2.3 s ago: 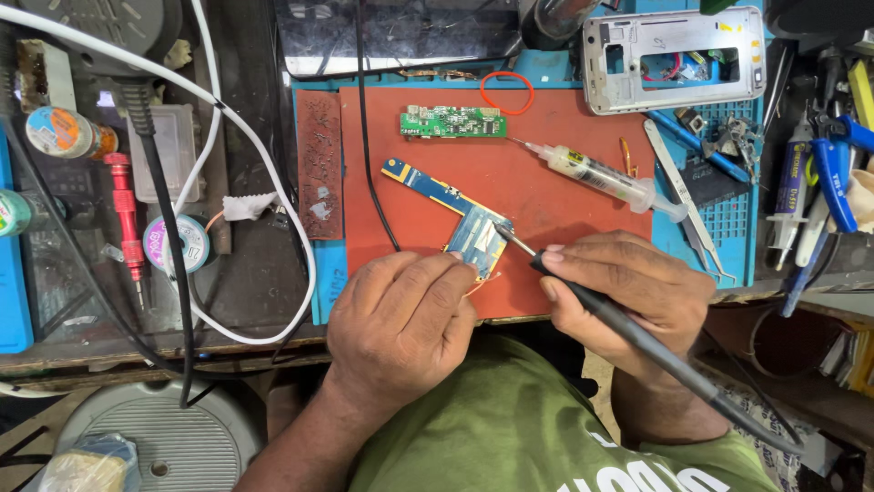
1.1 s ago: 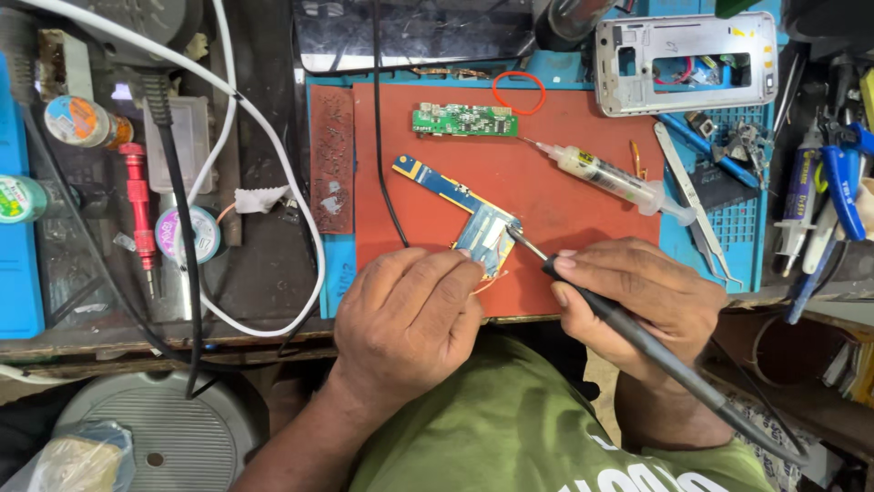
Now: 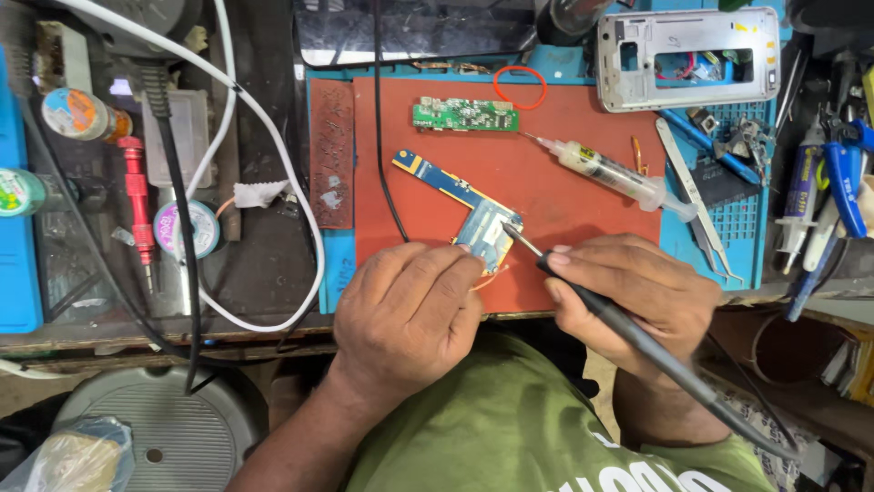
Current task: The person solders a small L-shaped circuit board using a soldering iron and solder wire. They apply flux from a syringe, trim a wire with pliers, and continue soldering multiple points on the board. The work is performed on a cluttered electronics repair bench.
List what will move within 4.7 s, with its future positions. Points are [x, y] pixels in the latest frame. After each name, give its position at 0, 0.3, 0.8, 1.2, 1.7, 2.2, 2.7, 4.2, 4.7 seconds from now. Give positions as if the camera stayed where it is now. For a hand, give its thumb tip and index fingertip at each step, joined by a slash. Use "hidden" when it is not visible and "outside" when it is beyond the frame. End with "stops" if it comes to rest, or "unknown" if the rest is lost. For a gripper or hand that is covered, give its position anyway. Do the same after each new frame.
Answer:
right hand: [550, 281]/[563, 252] [555, 285]/[567, 256] [545, 297]/[554, 269] [552, 285]/[568, 257] [542, 307]/[552, 277] [546, 301]/[554, 270] [543, 294]/[551, 263] [542, 296]/[552, 266] [546, 298]/[555, 270]

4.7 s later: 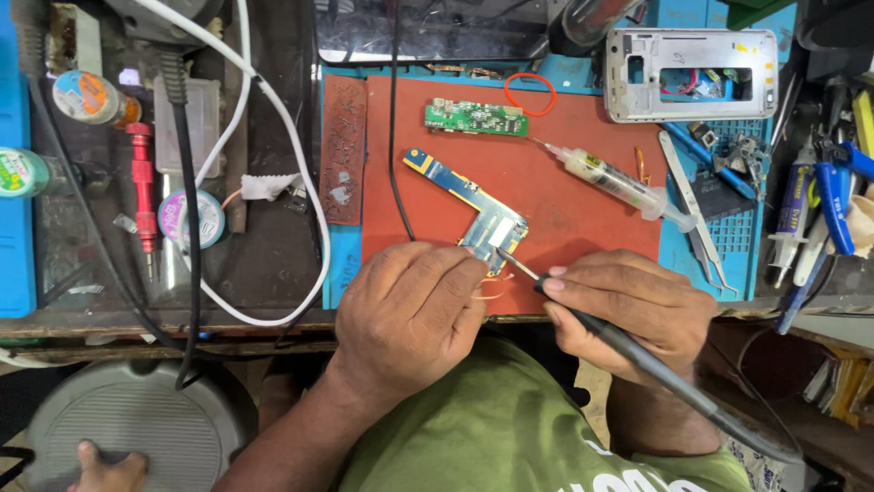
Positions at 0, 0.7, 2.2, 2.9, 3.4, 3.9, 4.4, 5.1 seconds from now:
soldering iron with black and grey handle: [620, 342] [624, 341] [626, 325] [621, 322] [621, 322] [618, 323] [618, 327] [616, 335]
right hand: [545, 303]/[555, 275] [549, 301]/[561, 275] [559, 284]/[573, 254] [550, 281]/[568, 251] [552, 279]/[567, 249] [548, 280]/[563, 250] [550, 285]/[562, 255] [543, 295]/[555, 265]

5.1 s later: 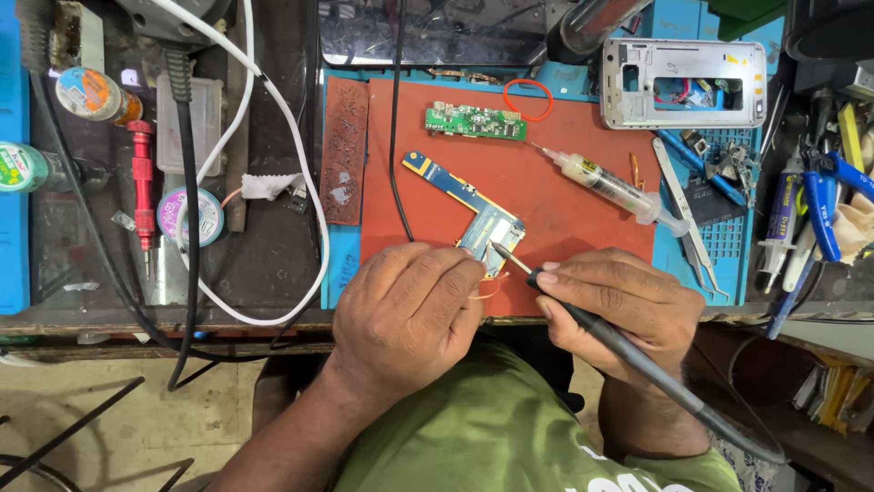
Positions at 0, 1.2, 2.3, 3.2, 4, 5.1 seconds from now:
right hand: [539, 298]/[551, 267] [548, 287]/[562, 257] [551, 288]/[562, 258] [545, 299]/[555, 273] [553, 293]/[564, 264] [555, 284]/[564, 252]

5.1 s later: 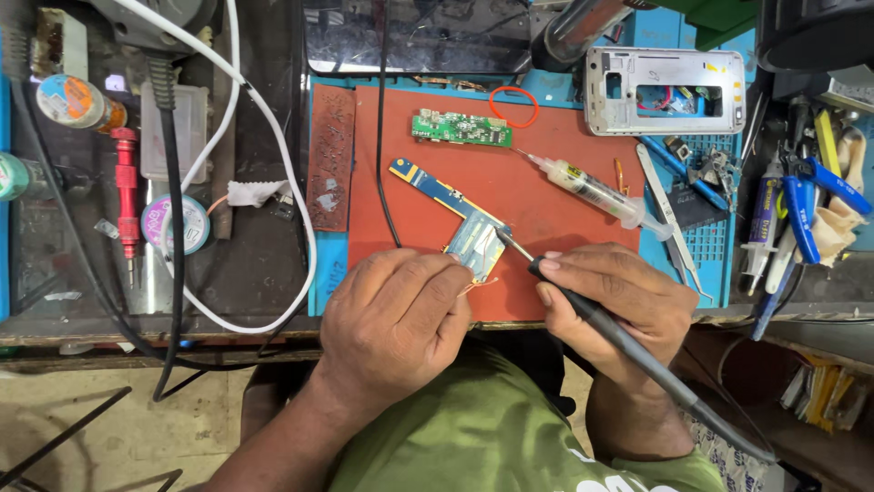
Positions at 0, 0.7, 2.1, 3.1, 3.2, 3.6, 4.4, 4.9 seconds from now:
soldering iron with black and grey handle: [609, 329] [608, 330] [602, 332] [585, 349] [585, 349] [587, 349] [603, 341] [603, 339]
left hand: [452, 285]/[461, 269] [453, 287]/[462, 269] [469, 278]/[470, 262] stops
right hand: [543, 288]/[552, 257] [540, 287]/[553, 260] [539, 291]/[552, 261] [531, 298]/[542, 275] [530, 297]/[541, 276] [529, 302]/[542, 276] [538, 295]/[549, 268] [538, 297]/[550, 268]

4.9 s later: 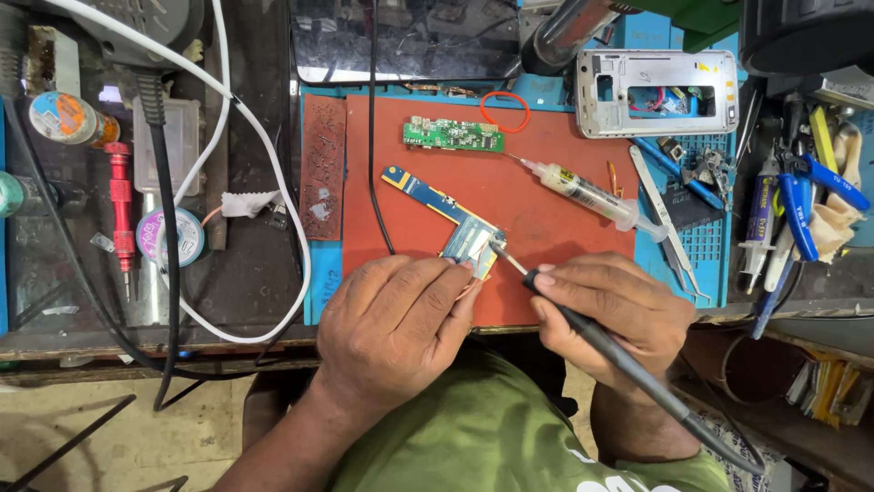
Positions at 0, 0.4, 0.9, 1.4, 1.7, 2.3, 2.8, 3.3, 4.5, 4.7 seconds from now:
left hand: [471, 284]/[465, 266] [469, 286]/[463, 267] [471, 283]/[465, 268] [470, 283]/[464, 268] [471, 285]/[465, 269] [471, 284]/[464, 266] [471, 292]/[470, 269] [470, 286]/[460, 277] [463, 285]/[453, 280] [462, 290]/[453, 281]

